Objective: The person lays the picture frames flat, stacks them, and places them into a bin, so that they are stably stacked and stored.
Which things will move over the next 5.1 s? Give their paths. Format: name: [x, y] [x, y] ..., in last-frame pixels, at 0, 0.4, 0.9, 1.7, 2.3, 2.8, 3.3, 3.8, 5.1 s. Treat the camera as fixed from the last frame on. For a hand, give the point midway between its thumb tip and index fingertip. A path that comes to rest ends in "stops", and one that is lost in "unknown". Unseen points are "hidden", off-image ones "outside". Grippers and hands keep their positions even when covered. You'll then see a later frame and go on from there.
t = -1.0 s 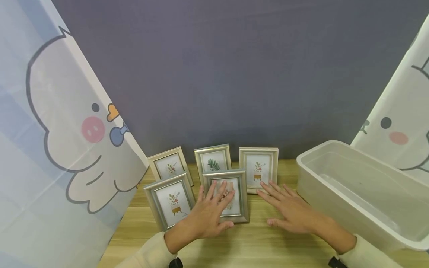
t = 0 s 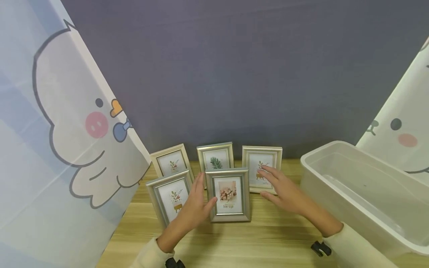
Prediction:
silver picture frame with pink bouquet photo: [228, 195] [228, 195] [228, 195] [228, 194] [231, 192] [235, 190] [237, 192] [238, 194] [242, 194]
left hand: [209, 188] [206, 190] [208, 193] [208, 195] [210, 190] [215, 187] [220, 185] [227, 184] [222, 184]
right hand: [261, 184] [247, 173] [234, 169] [233, 173] [239, 170] [250, 173] [257, 180] [260, 187] [273, 198]

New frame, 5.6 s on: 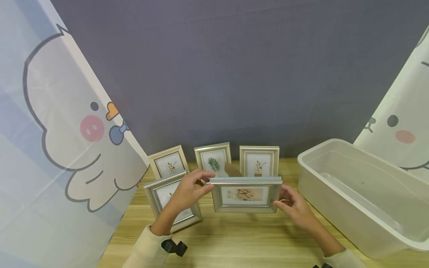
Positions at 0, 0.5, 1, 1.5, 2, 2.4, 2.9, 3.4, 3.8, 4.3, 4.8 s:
silver picture frame with pink bouquet photo: [245, 195] [244, 197] [244, 199] [244, 199] [244, 197] [245, 196] [246, 196] [244, 203] [246, 213] [249, 226] [250, 233]
right hand: [278, 200] [277, 203] [275, 203] [275, 204] [277, 204] [278, 204] [278, 203] [275, 204] [277, 209] [279, 225] [279, 232]

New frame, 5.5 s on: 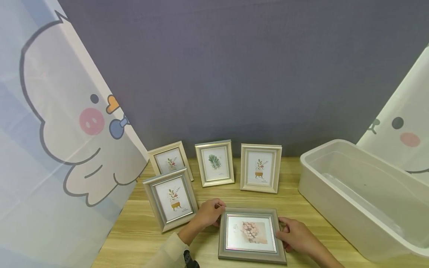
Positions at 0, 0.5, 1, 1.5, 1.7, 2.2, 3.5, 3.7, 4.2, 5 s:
left hand: [226, 213] [225, 213] [223, 209] [208, 203] [197, 199] [150, 198] [151, 210] [151, 209] stops
right hand: [280, 233] [279, 233] [278, 228] [272, 205] [265, 195] [238, 178] [168, 176] [169, 175] [169, 174] [169, 171]

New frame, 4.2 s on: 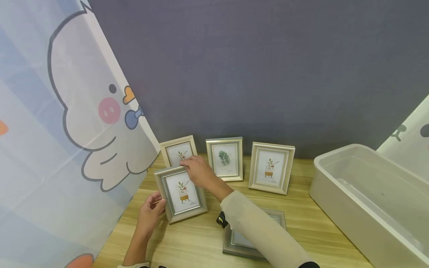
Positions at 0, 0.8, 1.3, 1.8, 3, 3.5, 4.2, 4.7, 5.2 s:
silver picture frame with potted plant print: [182, 194] [181, 190] [183, 188] [194, 189] [218, 189] [225, 190] [232, 190] [235, 189] [238, 190]
left hand: [160, 200] [159, 197] [159, 192] [169, 188] [209, 178] [224, 178] [222, 178] [213, 176] [207, 177]
right hand: [179, 167] [178, 164] [187, 166] [206, 170] [241, 198] [252, 203] [259, 201] [264, 202] [268, 205]

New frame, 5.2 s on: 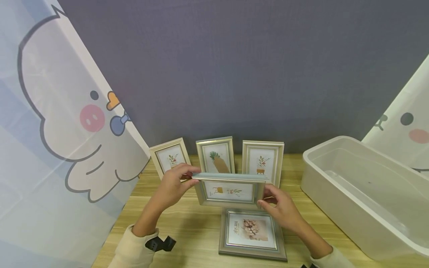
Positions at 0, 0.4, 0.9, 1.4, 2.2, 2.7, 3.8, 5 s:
silver picture frame with potted plant print: [229, 191] [229, 193] [230, 195] [229, 199] [227, 199] [228, 198] [237, 197] [249, 221]
left hand: [198, 180] [198, 179] [198, 177] [199, 182] [196, 180] [197, 179] [205, 181] [223, 197]
right hand: [260, 203] [263, 206] [262, 207] [260, 208] [260, 209] [262, 210] [270, 211] [282, 217]

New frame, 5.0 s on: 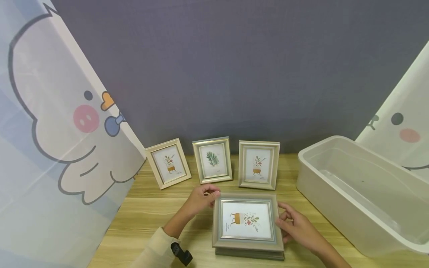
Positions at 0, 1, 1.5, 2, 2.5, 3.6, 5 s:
silver picture frame with potted plant print: [246, 220] [249, 231] stops
left hand: [220, 197] [224, 209] [224, 209] [224, 210] [223, 208] [228, 186] [239, 168]
right hand: [278, 216] [279, 228] [280, 227] [280, 227] [280, 226] [276, 189] [262, 145]

